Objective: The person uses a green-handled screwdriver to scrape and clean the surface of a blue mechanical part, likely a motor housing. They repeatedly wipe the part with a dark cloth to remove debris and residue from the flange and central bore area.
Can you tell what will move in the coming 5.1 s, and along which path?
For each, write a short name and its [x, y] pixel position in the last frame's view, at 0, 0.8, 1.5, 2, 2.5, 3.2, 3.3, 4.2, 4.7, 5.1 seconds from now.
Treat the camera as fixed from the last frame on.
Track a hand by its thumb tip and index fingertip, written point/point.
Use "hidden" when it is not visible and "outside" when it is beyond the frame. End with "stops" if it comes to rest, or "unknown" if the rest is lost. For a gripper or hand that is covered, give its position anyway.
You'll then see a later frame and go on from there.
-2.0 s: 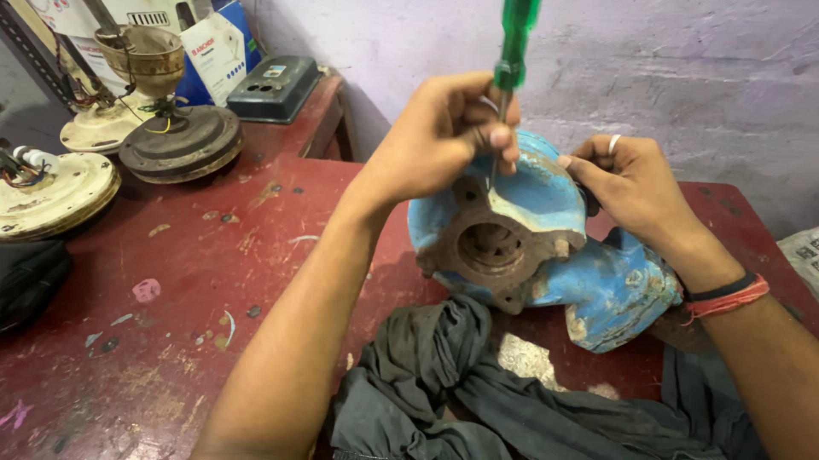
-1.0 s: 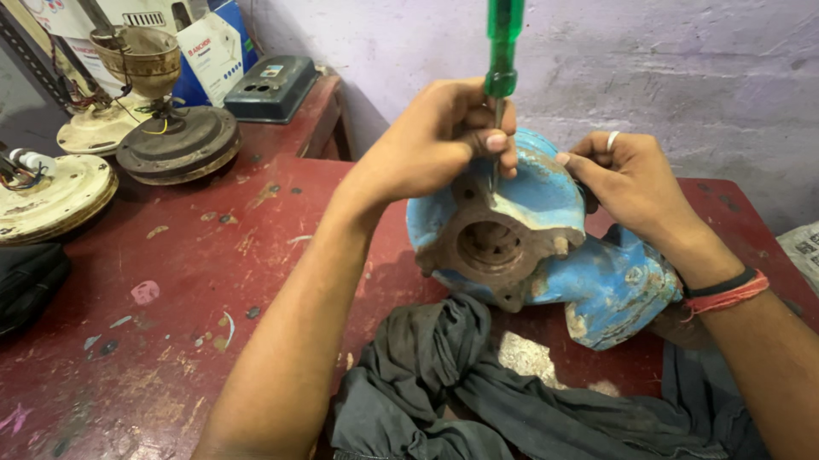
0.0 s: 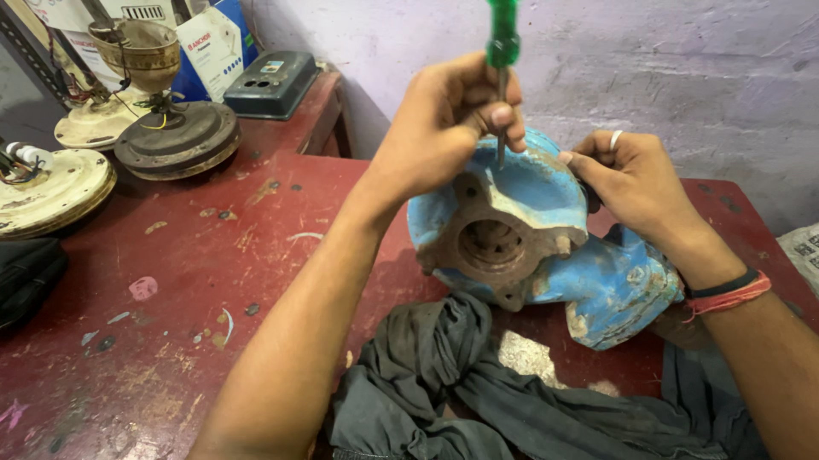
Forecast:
green-handled screwdriver: [503, 49] [517, 67] [596, 124] [683, 177] [635, 221] [637, 222] [624, 222] [619, 227] [633, 229] [618, 226]
left hand: [506, 109]/[512, 96] [506, 129]/[513, 123] [547, 183]/[555, 154] [508, 99]/[504, 109] [507, 127]/[507, 131] [505, 125]/[502, 140] [506, 124]/[507, 135] [509, 125]/[503, 141] stops
right hand: [564, 155]/[563, 169] [563, 156]/[562, 168] [676, 121]/[714, 31] [719, 189]/[732, 155] [658, 254]/[608, 223] [630, 249]/[594, 221] [629, 248]/[592, 221] [606, 257]/[566, 224] [587, 255]/[540, 226] [611, 256]/[572, 224]

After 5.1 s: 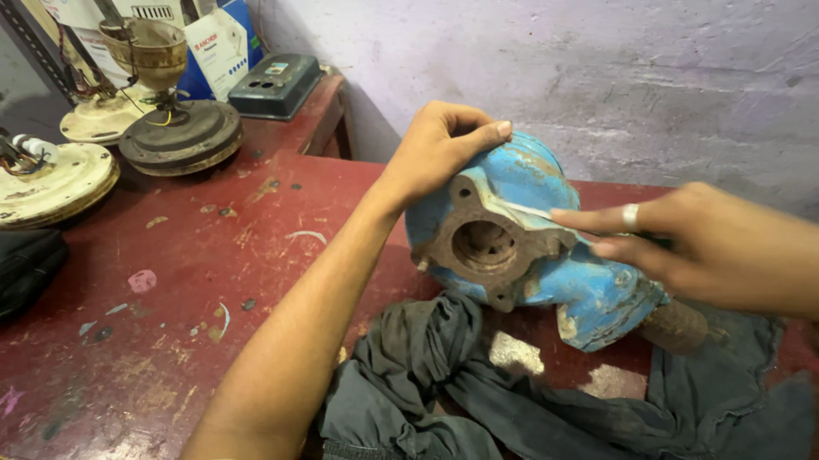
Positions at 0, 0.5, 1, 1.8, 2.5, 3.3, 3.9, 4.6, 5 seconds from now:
green-handled screwdriver: [612, 230] [621, 235] [602, 226] [636, 232] [620, 233] [611, 236] [622, 245] [603, 242] [623, 239]
right hand: [604, 259]/[567, 227] [603, 257]/[569, 227] [590, 254]/[554, 218] [600, 251]/[564, 219] [605, 254]/[569, 225] [599, 264]/[567, 225] [591, 268]/[564, 227] [586, 269]/[551, 223] [613, 268]/[575, 229]

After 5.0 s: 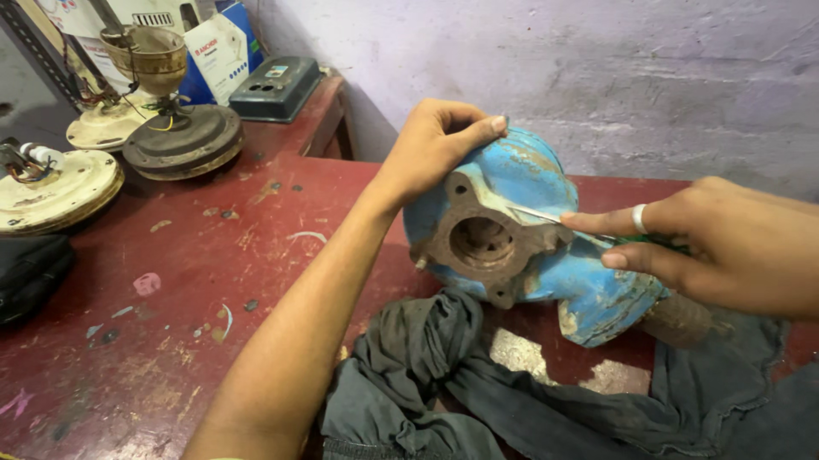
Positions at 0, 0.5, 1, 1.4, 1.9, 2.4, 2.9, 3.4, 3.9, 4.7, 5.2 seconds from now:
green-handled screwdriver: [622, 238] [616, 234] [611, 224] [604, 221] [627, 226] [622, 213] [653, 168] [650, 183] [708, 192] [689, 192] [679, 192]
dark grey cloth: [484, 386] [484, 386] [484, 386] [484, 386] [484, 386] [484, 386] [484, 386] [468, 360] [442, 321] [453, 316] [482, 282]
blue metal pump housing: [522, 238] [524, 238] [521, 236] [522, 236] [527, 237] [524, 235] [547, 242] stops
left hand: [500, 123]/[501, 134] [503, 125]/[504, 135] [501, 123]/[502, 134] [501, 123]/[503, 132] [503, 122]/[505, 132] [507, 122]/[506, 132] [577, 313]/[584, 289] outside/[661, 443] [471, 165]/[517, 129] [470, 157]/[491, 133] [471, 157]/[483, 141]
right hand: [611, 266]/[574, 228] [590, 261]/[550, 226] [608, 254]/[575, 229] [605, 250]/[573, 222] [589, 254]/[550, 226] [616, 246]/[578, 209] [634, 154]/[641, 156] [649, 176]/[649, 182] [717, 176]/[700, 177] [692, 172]/[683, 178] [679, 171]/[672, 178]

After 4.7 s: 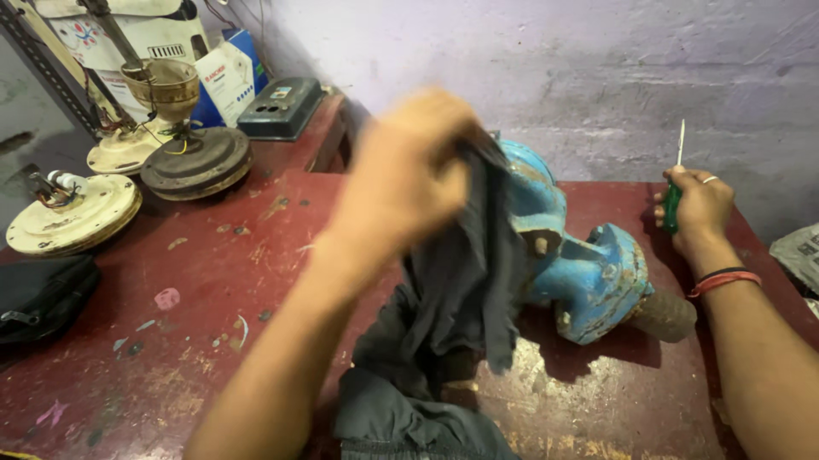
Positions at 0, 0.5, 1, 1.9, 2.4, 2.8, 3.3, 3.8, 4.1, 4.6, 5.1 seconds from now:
green-handled screwdriver: [674, 188] [665, 188] [662, 191] [659, 191] [658, 193] [652, 192] stops
dark grey cloth: [442, 313] [469, 281] [478, 287] [442, 351] [444, 342] [442, 341] [430, 354] [441, 341] [434, 355] [447, 388] [464, 383]
left hand: [449, 165]/[466, 144] [453, 165]/[462, 150] [480, 152]/[491, 132] [487, 241]/[512, 229] [508, 247]/[532, 245] [529, 229]/[536, 203] [493, 252]/[527, 259] [526, 227]/[524, 217] [513, 248]/[523, 241] [534, 388]/[560, 391] [486, 318]/[481, 318]
right hand: [676, 168]/[667, 175] [663, 168]/[657, 175] [657, 171]/[653, 179] [656, 170]/[653, 177] [655, 173]/[652, 179] [650, 172]/[646, 179] stops

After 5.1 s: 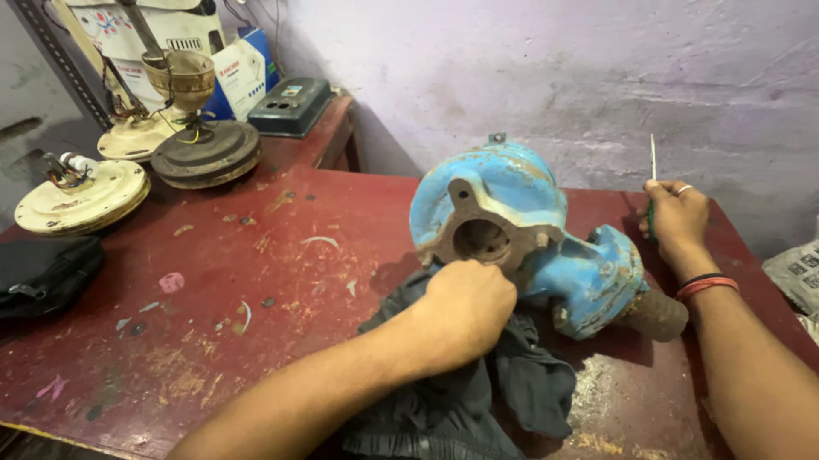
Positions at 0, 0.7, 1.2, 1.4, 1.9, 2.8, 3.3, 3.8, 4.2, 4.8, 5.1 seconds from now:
green-handled screwdriver: [653, 202] [649, 208] [650, 206] [649, 206] [648, 203] [639, 212] [634, 226] [602, 227] [595, 229] [612, 234] [623, 197]
dark grey cloth: [467, 381] [469, 394] [463, 380] [477, 409] [462, 391] [465, 389] [466, 391] [461, 394] [463, 394] [467, 393] [470, 396]
left hand: [491, 317]/[487, 317] [529, 307]/[499, 237] [500, 270]/[505, 268] [507, 375]/[508, 354] [575, 396]/[596, 373] [592, 382]/[580, 370] [597, 368]/[583, 358] [592, 365]/[581, 358] [594, 367]/[582, 361] [597, 365]/[579, 362] [599, 368]/[586, 363]
right hand: [648, 183]/[646, 190] [648, 186]/[645, 193] [647, 186]/[644, 194] [650, 185]/[647, 192] [645, 189]/[653, 184] [669, 227]/[639, 191] [639, 235]/[637, 210] [592, 246]/[561, 227] [595, 250]/[572, 228] [608, 263]/[572, 227] [639, 205]/[653, 162]

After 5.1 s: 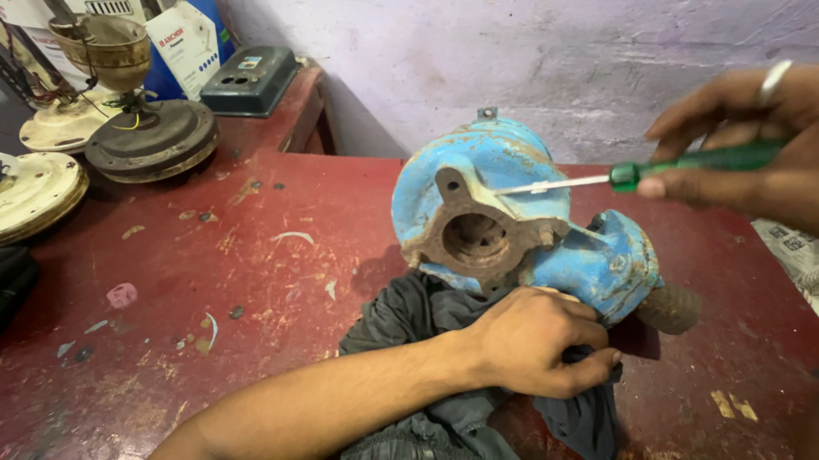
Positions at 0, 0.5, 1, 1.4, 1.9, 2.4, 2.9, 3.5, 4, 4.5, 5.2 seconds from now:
green-handled screwdriver: [630, 176] [594, 119] [601, 56] [632, 58] [635, 55] [565, 66] [537, 68] [555, 81] [496, 149] [538, 131] [440, 163]
dark grey cloth: [466, 394] [471, 390] [461, 355] stops
blue metal pump housing: [518, 230] [518, 230] [518, 230] [518, 230] [526, 234] [514, 229] [515, 234] [509, 232] [506, 231] [506, 229] [488, 250]
left hand: [607, 369]/[591, 361] [607, 360]/[588, 355] [614, 354]/[600, 345] [481, 132]/[483, 102] [493, 179]/[506, 127] [454, 160]/[495, 138] [455, 162]/[497, 118] [436, 129]/[477, 120] [433, 128]/[469, 120] [435, 131]/[468, 118] [414, 32]/[451, 82]
right hand: [648, 184]/[663, 135] [615, 82]/[666, 16] [595, 18]/[580, 39] [627, 27]/[622, 37] [623, 29]/[630, 35] [551, 50]/[545, 42] [499, 89]/[503, 74] [511, 96]/[511, 83] [456, 172]/[461, 145] [483, 158]/[487, 141] [500, 114]/[477, 129]

